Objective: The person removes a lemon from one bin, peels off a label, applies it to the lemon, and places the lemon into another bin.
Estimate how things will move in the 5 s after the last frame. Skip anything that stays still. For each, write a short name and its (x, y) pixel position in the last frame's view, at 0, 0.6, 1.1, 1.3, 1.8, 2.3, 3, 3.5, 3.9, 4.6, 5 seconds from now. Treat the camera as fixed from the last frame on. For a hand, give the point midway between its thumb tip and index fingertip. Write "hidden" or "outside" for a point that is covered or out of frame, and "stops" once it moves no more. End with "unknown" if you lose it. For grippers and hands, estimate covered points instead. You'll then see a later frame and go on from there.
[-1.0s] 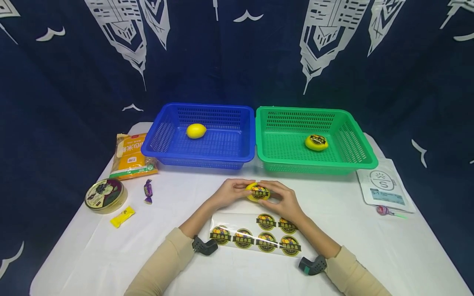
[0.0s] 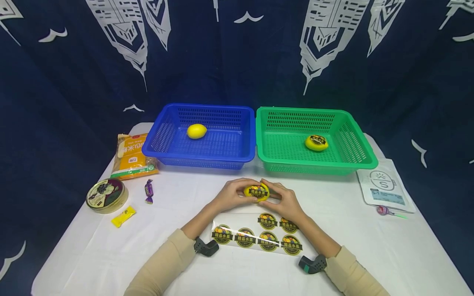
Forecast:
yellow lemon: (257, 192) (256, 192) (257, 192) (257, 193) (256, 193) (257, 193) (271, 149) (300, 111) (295, 126) (295, 140) (291, 140)
left hand: (263, 192) (263, 192) (262, 193) (263, 193) (263, 194) (264, 194) (277, 149) (311, 111) (306, 126) (303, 137) (301, 131)
right hand: (267, 192) (267, 187) (267, 188) (268, 189) (284, 182) (340, 161) (342, 162) stops

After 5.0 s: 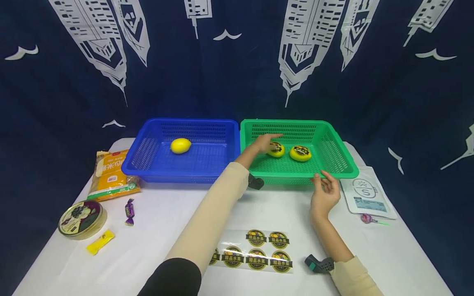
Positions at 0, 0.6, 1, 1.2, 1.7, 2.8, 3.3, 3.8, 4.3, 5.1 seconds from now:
yellow lemon: (181, 146) (181, 146) (181, 146) (181, 146) (181, 146) (178, 146) (169, 135) (210, 173) (246, 215) (246, 217)
left hand: (285, 141) (201, 151) (154, 174) (158, 171) (162, 169) (160, 169) (161, 169) (162, 169) (162, 169) (215, 201)
right hand: (324, 173) (324, 171) (259, 140) (214, 125) (177, 129) (180, 144) (172, 135) (214, 174) (248, 214) (253, 213)

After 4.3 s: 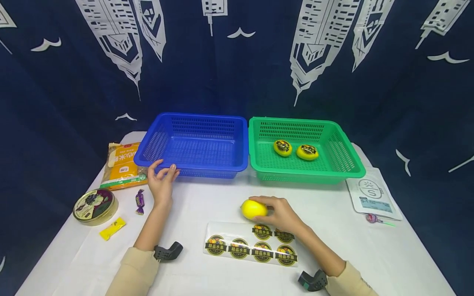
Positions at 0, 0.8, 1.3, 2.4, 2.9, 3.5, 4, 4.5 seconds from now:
round black and gold label: (261, 232) (261, 232) (261, 232) (263, 233) (266, 229) (274, 222) (260, 215) (255, 212)
left hand: (173, 162) (224, 194) (238, 223) (236, 221) (232, 222) (255, 208) (257, 212) (256, 211)
right hand: (256, 208) (261, 208) (275, 213) (271, 226) (276, 224) (282, 216) (267, 208) (261, 205)

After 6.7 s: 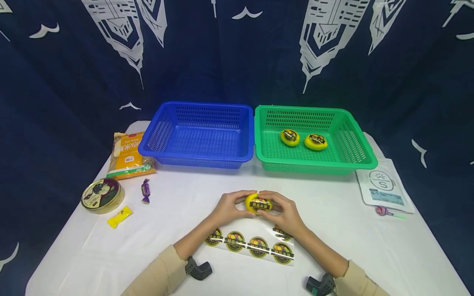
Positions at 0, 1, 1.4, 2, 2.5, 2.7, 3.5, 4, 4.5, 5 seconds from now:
yellow lemon: (258, 203) (258, 204) (258, 205) (256, 204) (255, 205) (255, 205) (256, 206) (256, 207) (261, 174) (287, 128)
round black and gold label: (260, 204) (259, 205) (258, 206) (256, 204) (253, 204) (254, 205) (255, 206) (255, 207) (260, 174) (287, 127)
left hand: (260, 204) (259, 200) (256, 200) (261, 205) (261, 205) (261, 205) (261, 208) (262, 208) (267, 175) (295, 129)
right hand: (265, 205) (264, 206) (265, 206) (265, 205) (265, 201) (264, 200) (275, 195) (337, 164) (339, 162) (340, 162)

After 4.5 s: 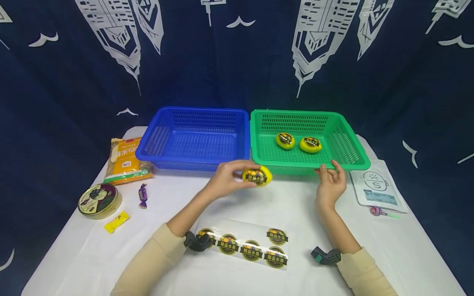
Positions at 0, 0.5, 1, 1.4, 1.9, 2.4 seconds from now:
yellow lemon: (257, 175) (281, 131) (281, 143) (286, 146) stops
round black and gold label: (256, 176) (281, 130) (281, 142) (286, 145) stops
left hand: (262, 177) (289, 132) (288, 143) (294, 146) stops

